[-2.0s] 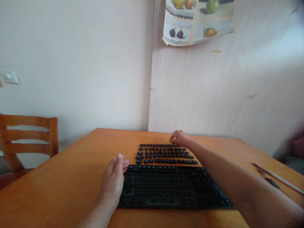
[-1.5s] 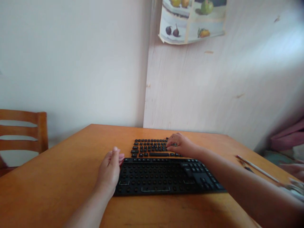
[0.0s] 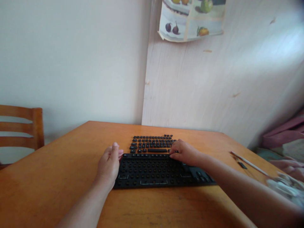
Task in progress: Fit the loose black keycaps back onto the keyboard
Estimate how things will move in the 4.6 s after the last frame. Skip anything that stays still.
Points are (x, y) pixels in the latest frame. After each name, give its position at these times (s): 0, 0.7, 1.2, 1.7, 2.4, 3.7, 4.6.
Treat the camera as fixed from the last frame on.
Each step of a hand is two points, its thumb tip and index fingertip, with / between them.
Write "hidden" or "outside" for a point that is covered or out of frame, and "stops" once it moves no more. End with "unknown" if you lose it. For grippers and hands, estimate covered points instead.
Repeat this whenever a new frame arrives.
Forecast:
right hand: (171, 157)/(171, 157) (172, 156)/(172, 158) (176, 156)/(172, 158) (176, 157)/(171, 160) (176, 158)/(171, 160) (167, 134)/(166, 134) (165, 135)/(165, 135)

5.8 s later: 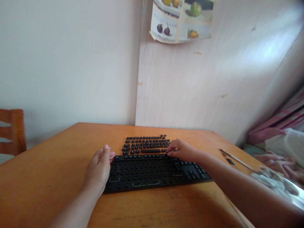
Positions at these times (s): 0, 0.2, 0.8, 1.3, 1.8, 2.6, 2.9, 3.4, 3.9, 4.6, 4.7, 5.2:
right hand: (169, 154)/(168, 155) (168, 156)/(167, 157) (169, 156)/(168, 157) (169, 156)/(169, 157) (169, 157)/(169, 157) (171, 156)/(169, 161) (171, 152)/(168, 155) (167, 136)/(166, 138) (163, 137)/(162, 137) (164, 138)/(162, 138) (164, 138)/(162, 138) (163, 135)/(162, 134)

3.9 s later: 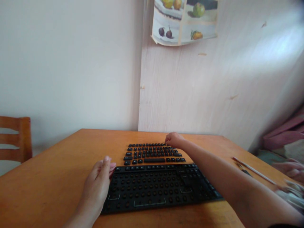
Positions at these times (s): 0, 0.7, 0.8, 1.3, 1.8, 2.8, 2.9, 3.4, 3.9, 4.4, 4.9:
small black keycap: (166, 142) (167, 143) (166, 143) (166, 142) (166, 142) (170, 148) (173, 154) (176, 165) stops
right hand: (168, 144)/(166, 143) (168, 144)/(167, 145) (168, 145)/(166, 145) (168, 141)/(167, 141) (167, 142)/(166, 142) (172, 150)/(171, 150) (176, 155)/(174, 156) (179, 165)/(178, 166) (179, 166)/(178, 167) (179, 167)/(179, 168) (180, 163)/(178, 166)

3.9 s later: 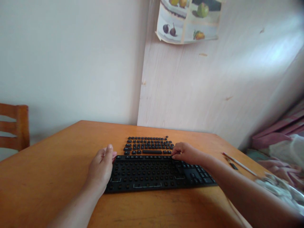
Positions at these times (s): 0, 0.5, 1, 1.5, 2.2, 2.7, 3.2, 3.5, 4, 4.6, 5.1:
small black keycap: (167, 137) (167, 137) (167, 137) (167, 137) (167, 137) (167, 137) (167, 137) (167, 137) (174, 142) (176, 156) (176, 157)
right hand: (175, 157)/(173, 158) (174, 158)/(174, 160) (176, 154)/(174, 157) (176, 157)/(174, 162) (176, 148)/(173, 151) (171, 137)/(169, 136) (168, 137)/(167, 137) (168, 138)/(167, 138) (175, 143)/(174, 144) (178, 156)/(176, 157) (178, 156)/(176, 157)

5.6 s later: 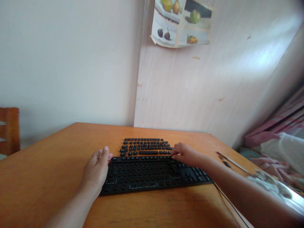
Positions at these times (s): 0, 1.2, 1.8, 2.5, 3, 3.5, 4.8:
right hand: (174, 158)/(172, 158) (176, 154)/(173, 157) (178, 159)/(173, 161) (172, 159)/(169, 162) (167, 161)/(163, 161) (193, 147)/(190, 144) unknown

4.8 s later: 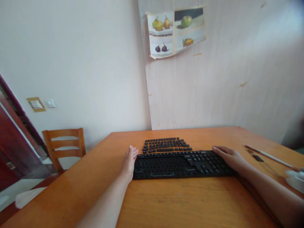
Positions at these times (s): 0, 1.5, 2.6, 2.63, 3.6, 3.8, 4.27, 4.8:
left hand: (130, 147)/(137, 149) (132, 146)/(138, 149) (133, 146)/(139, 149) (133, 146)/(139, 149) (137, 139)/(135, 141) (141, 140)/(139, 140) (144, 139)/(143, 138) (146, 142)/(147, 139)

